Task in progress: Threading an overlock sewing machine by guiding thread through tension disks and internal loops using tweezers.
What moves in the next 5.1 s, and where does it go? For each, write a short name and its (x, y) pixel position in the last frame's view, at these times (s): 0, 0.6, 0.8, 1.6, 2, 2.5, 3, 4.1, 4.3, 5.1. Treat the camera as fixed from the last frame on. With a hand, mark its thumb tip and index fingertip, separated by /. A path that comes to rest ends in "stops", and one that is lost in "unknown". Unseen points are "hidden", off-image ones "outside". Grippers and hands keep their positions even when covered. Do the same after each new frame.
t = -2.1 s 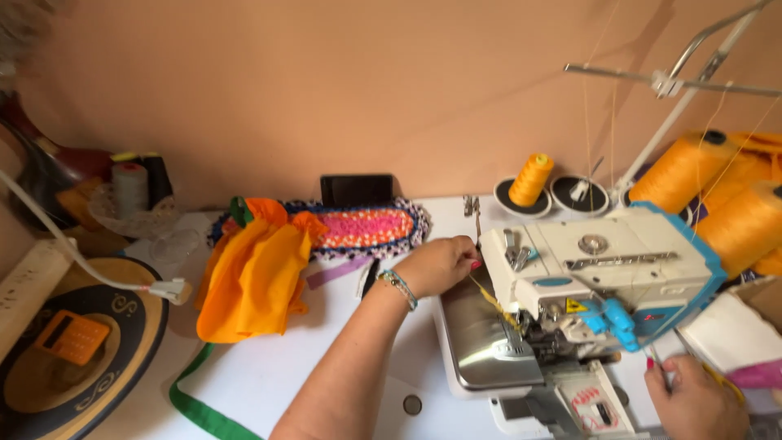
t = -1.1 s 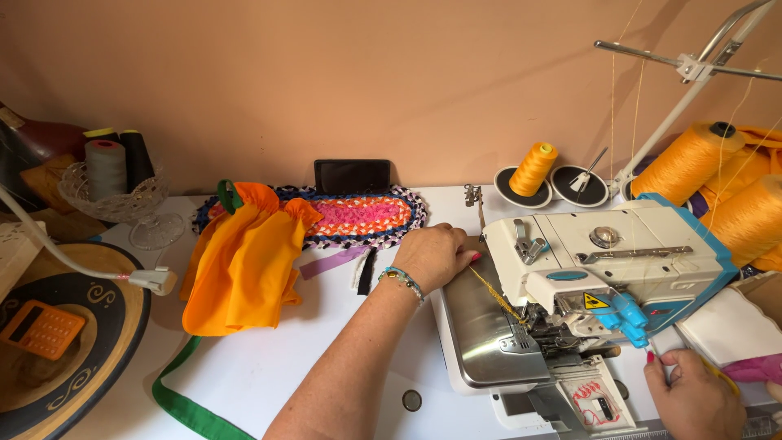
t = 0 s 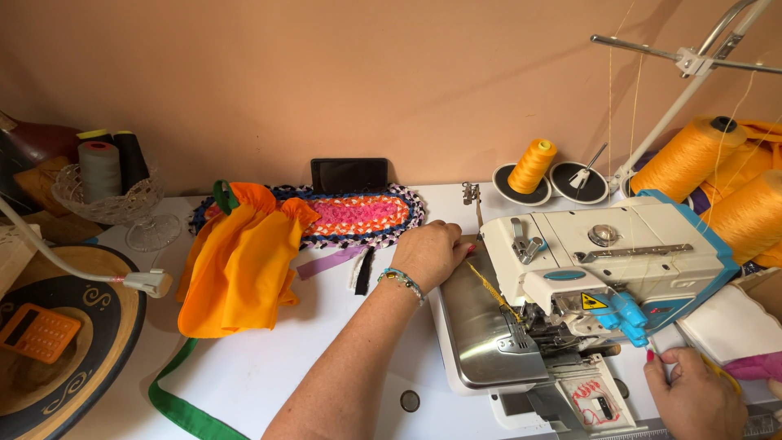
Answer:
left hand: (467, 245)/(448, 251) (465, 241)/(446, 250) (465, 240)/(445, 249) (465, 239)/(445, 248) (462, 238)/(444, 247) (461, 237)/(444, 246) (460, 236)/(443, 245) (458, 232)/(440, 244) (457, 231)/(440, 243) (454, 229)/(437, 238)

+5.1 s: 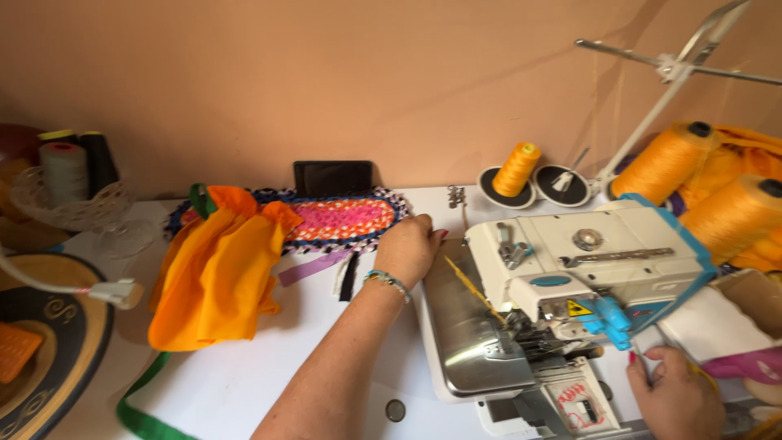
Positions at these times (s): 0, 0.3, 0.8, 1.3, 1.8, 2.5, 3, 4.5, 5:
left hand: (441, 233)/(424, 242) (440, 234)/(423, 244) (440, 232)/(424, 244) (440, 230)/(422, 244) (438, 230)/(420, 244) (436, 228)/(420, 241) (432, 225)/(417, 238) (423, 217)/(409, 233) (424, 217)/(406, 234)

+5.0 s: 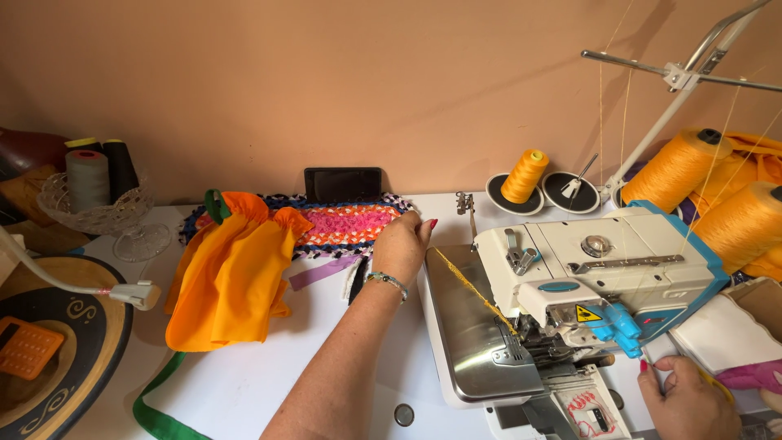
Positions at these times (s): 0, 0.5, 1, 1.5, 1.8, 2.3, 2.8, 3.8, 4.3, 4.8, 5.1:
yellow thread chain: (472, 288) (471, 287) (471, 286) (472, 287) (470, 287) (473, 288) (473, 287) (496, 340) (487, 337) (512, 335) (511, 331)
left hand: (432, 222)/(414, 239) (429, 220)/(413, 237) (424, 219)/(413, 233) (421, 218)/(408, 234) (422, 218)/(407, 234) (420, 218)/(407, 234) (423, 220)/(409, 236) (471, 351)/(471, 338) (488, 324)/(474, 334) (499, 336)/(492, 331) (490, 324)/(492, 318)

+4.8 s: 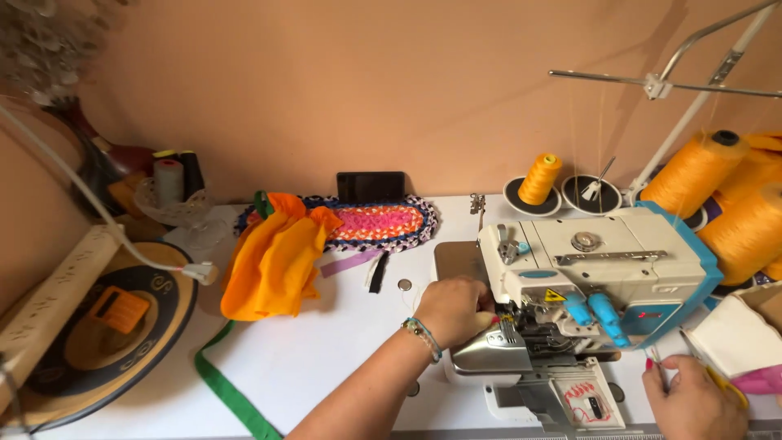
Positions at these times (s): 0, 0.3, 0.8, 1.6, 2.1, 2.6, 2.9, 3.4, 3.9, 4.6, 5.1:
yellow thread chain: (502, 319) (501, 316) (498, 321) (497, 319) (497, 328) (504, 323) (501, 323) (490, 321) (499, 322) (511, 322) (518, 325)
patterned tweezers: (661, 372) (663, 372) (662, 374) (664, 375) (671, 377) stops
left hand: (490, 319)/(484, 315) (482, 308)/(485, 304) (482, 315)/(489, 307) (482, 306)/(480, 311) (482, 307)/(485, 312) (488, 319)/(471, 325) (477, 317)/(469, 318) (472, 308)/(460, 286) (479, 309)/(470, 311) (496, 317)/(483, 320) (502, 322)/(488, 332)
right hand: (656, 372)/(669, 368) (655, 373)/(673, 365) (654, 377)/(673, 369) (658, 377)/(673, 371) (660, 380)/(668, 376) (660, 382)/(668, 375) stops

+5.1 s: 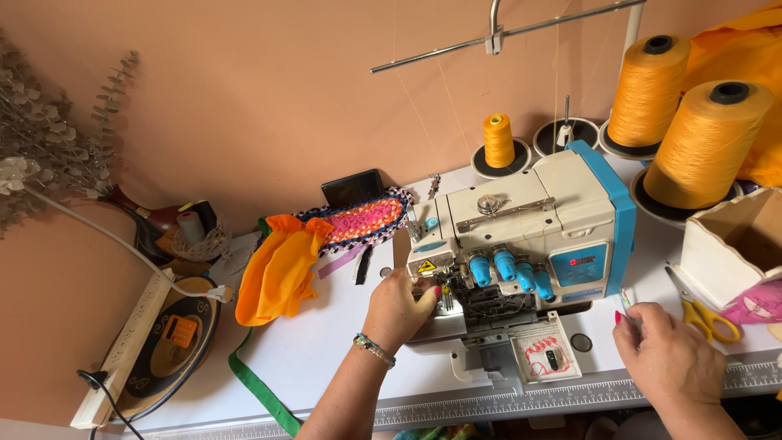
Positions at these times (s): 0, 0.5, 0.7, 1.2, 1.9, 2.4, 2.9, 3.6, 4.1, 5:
yellow thread chain: (444, 291) (444, 290) (439, 287) (427, 279) (416, 288) (428, 293) (418, 287) (422, 289) (421, 292) (411, 281)
left hand: (429, 291)/(413, 302) (437, 288)/(421, 302) (420, 286)/(412, 288) (399, 268)/(397, 271) (396, 280)/(393, 287) (411, 277)/(408, 283) (406, 274)/(401, 285) (401, 278)/(397, 288) (401, 276)/(398, 283) (401, 263)/(393, 270)
right hand: (630, 325)/(635, 318) (627, 329)/(635, 321) (629, 328)/(635, 320) (633, 326)/(638, 319) (634, 320)/(645, 311) (631, 320)/(643, 310) (505, 339)/(492, 316) (445, 318)/(437, 294) (447, 321)/(433, 303) (519, 340)/(524, 318)

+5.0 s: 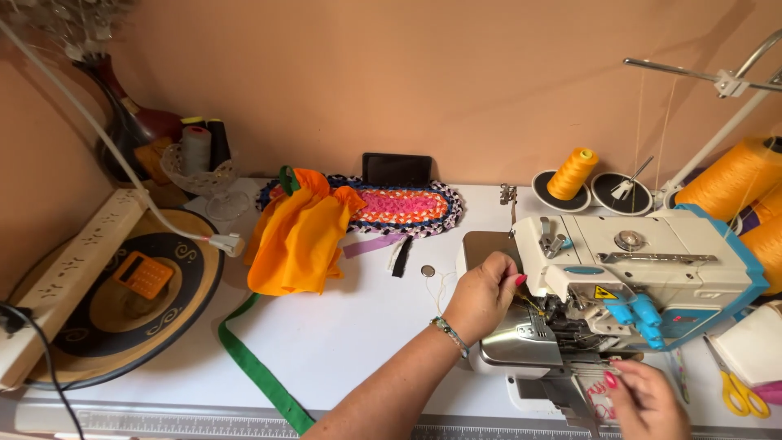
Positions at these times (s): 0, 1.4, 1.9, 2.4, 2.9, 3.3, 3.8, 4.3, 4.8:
yellow thread chain: (528, 301) (531, 305) (528, 307) (527, 308) (529, 309) (528, 303) (526, 318) (528, 310) (519, 304)
left hand: (516, 277)/(507, 283) (496, 312)/(506, 304) (527, 311)/(508, 304) (497, 307)/(506, 305) (530, 307)/(531, 305) (506, 288)/(514, 292) (517, 305)/(515, 308) (532, 311)/(519, 304) (511, 308)/(515, 309)
right hand: (607, 385)/(614, 364) (662, 397)/(663, 376) (704, 402)/(703, 380) (709, 413)/(710, 389) (696, 412)/(694, 392) (708, 415)/(706, 395) (711, 416)/(710, 395) (709, 416)/(709, 398) (713, 418)/(711, 402)

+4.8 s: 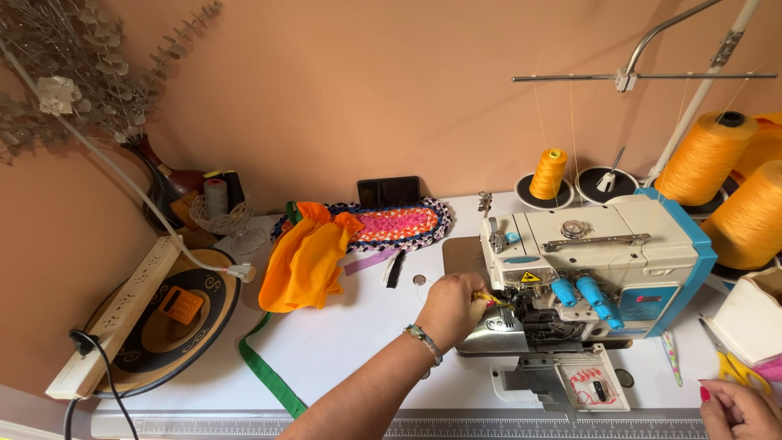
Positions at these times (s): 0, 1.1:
yellow thread chain: (490, 298) (471, 295)
left hand: (479, 302)/(482, 302) (434, 282)/(437, 253)

